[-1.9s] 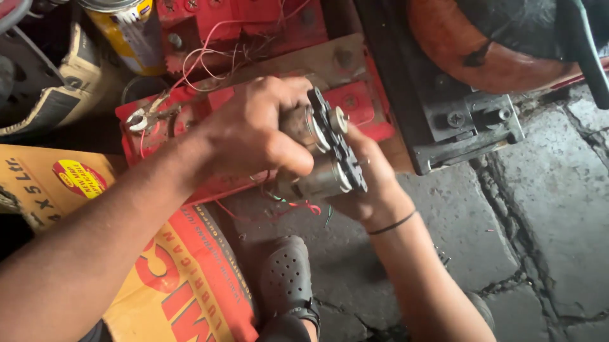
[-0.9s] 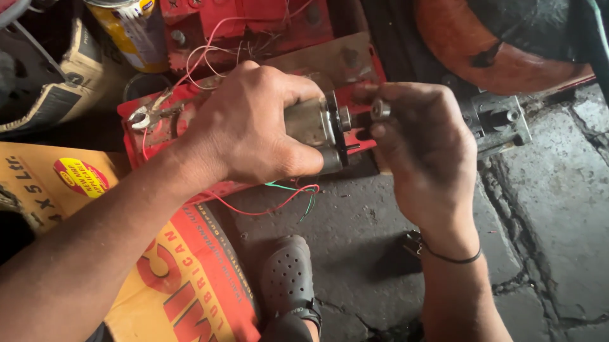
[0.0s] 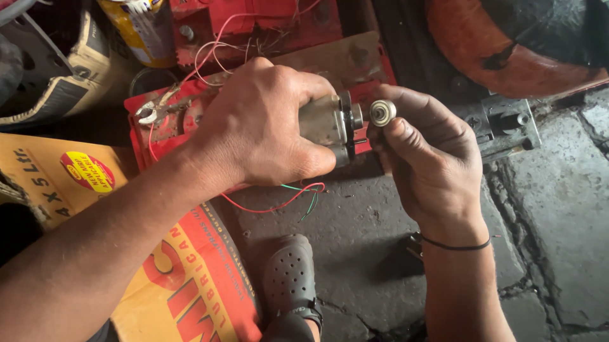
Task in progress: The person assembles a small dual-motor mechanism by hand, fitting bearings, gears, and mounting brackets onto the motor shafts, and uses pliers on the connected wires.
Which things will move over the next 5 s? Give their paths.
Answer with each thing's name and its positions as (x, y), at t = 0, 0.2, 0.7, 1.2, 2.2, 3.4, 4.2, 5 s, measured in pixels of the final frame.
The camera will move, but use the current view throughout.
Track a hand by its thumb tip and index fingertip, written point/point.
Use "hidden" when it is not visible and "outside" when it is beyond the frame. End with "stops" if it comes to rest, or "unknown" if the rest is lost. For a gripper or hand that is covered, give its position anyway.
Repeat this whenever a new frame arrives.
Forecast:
silver dual-motor assembly with black bracket: (324, 127) (324, 127) (325, 129) (323, 128) (323, 125) (324, 125) (322, 130) (296, 137)
small round metal bearing: (382, 112) (377, 112) (372, 113) (371, 113) (371, 112) (367, 116) (362, 122) (335, 108)
red and green lead wires: (301, 192) (300, 192) (299, 193) (298, 192) (299, 193) (301, 196) (299, 197) (282, 197)
left hand: (323, 145)/(330, 113) (323, 145)/(330, 114) (322, 148)/(318, 122) (321, 147)/(322, 119) (318, 146)/(319, 115) (310, 146)/(307, 118) (311, 145)/(308, 117) (297, 144)/(295, 116)
right hand: (393, 120)/(384, 94) (386, 122)/(379, 93) (385, 125)/(387, 93) (387, 116)/(369, 91) (395, 107)/(371, 122) (381, 92)/(365, 128) (375, 92)/(373, 144) (346, 131)/(347, 79)

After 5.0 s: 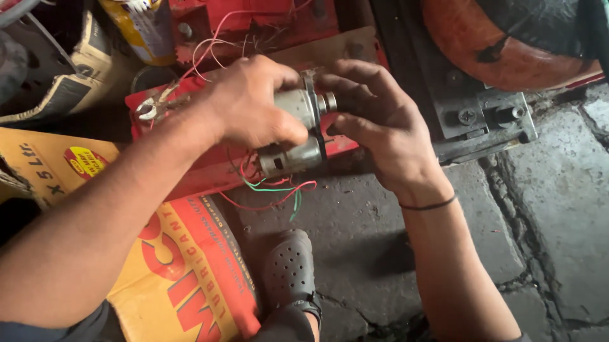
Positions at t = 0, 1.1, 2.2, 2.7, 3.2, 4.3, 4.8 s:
silver dual-motor assembly with black bracket: (293, 129) (275, 92) (277, 90) (273, 90) (274, 92) (275, 91) (280, 96)
small round metal bearing: (330, 101) (298, 59) (291, 59) (297, 65) (300, 67) stops
red and green lead wires: (280, 188) (271, 185) (282, 181) (304, 169) (300, 168) stops
left hand: (293, 135)/(292, 109) (275, 89)/(279, 79) (270, 83)/(255, 69) (271, 82)/(269, 51) (274, 84)/(276, 55) (279, 83)/(277, 52) (278, 82)/(301, 52)
right hand: (341, 122)/(340, 70) (351, 180)/(347, 182) (387, 193)/(385, 190) (378, 59)/(381, 56) (366, 71)/(362, 54) (364, 65)/(360, 59) (360, 70)/(357, 58)

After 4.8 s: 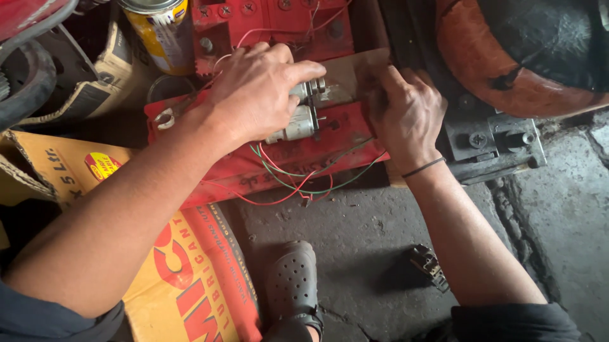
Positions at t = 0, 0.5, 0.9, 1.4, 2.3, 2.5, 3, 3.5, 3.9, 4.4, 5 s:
left hand: (296, 99)/(319, 72) (297, 98)/(317, 76) (296, 97)/(316, 76) (297, 99)/(317, 77) (294, 98)/(316, 79) (292, 97)/(316, 78) (291, 97)/(313, 79) (287, 96)/(311, 42) (289, 96)/(315, 50) (289, 97)/(317, 66) (291, 96)/(305, 54)
right hand: (376, 90)/(373, 79) (376, 89)/(373, 78) (377, 90)/(374, 80) (377, 90)/(374, 80) (377, 90)/(374, 79) (376, 90)/(373, 78) (375, 89)/(372, 79) (376, 92)/(375, 79) (382, 90)/(385, 80) (382, 90)/(382, 76) (386, 76)/(387, 65)

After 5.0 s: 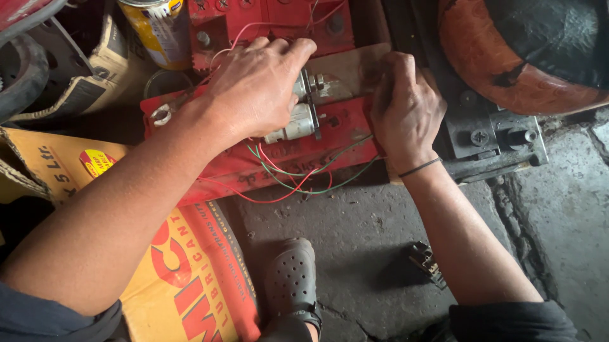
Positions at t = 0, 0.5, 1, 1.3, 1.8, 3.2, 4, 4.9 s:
left hand: (289, 92)/(304, 49) (289, 95)/(321, 68) (295, 96)/(318, 72) (296, 97)/(318, 71) (286, 103)/(325, 78) (285, 109)/(329, 79) stops
right hand: (386, 72)/(388, 61) (384, 76)/(379, 70) (381, 82)/(378, 69) (380, 82)/(377, 72) (382, 75)/(385, 60) (379, 83)/(378, 76) (377, 82)/(375, 76) (375, 86)/(374, 74)

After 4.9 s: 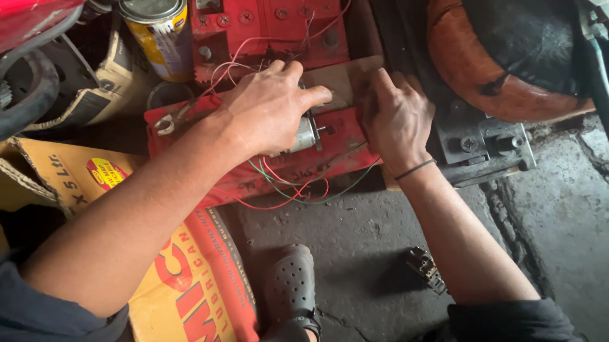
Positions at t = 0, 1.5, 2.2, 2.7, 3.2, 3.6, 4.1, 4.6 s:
silver dual-motor assembly with black bracket: (302, 127) (295, 121) (294, 137) (280, 152) (280, 158) (282, 157) (298, 146) (327, 133)
small round metal bearing: hidden (319, 98) (325, 116) (313, 138) (311, 143) (314, 141) (347, 133) (356, 113)
red and green lead wires: (306, 188) (308, 190) (306, 195) (301, 199) (300, 200) (301, 199) (299, 193) (301, 188)
left hand: (287, 123)/(326, 95) (294, 118)/(297, 65) (294, 136)/(296, 98) (279, 144)/(290, 124) (281, 149)/(288, 131) (281, 150)/(288, 126) (292, 150)/(326, 110) (310, 162)/(333, 107)

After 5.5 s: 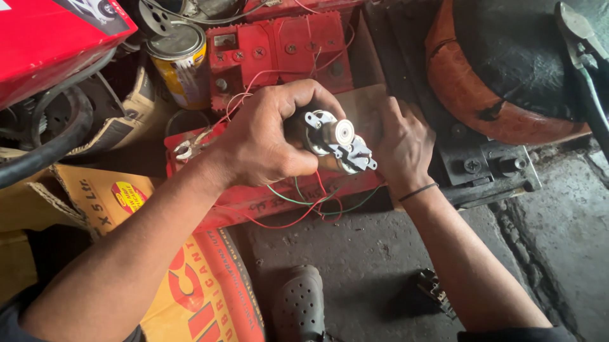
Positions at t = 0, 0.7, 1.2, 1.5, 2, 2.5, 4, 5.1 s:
left hand: (316, 158)/(339, 125) (314, 157)/(335, 124) (315, 159)/(333, 125) (316, 161)/(334, 129) (317, 161)/(335, 128) (314, 160)/(324, 128) (329, 172)/(331, 139) (322, 169)/(331, 141)

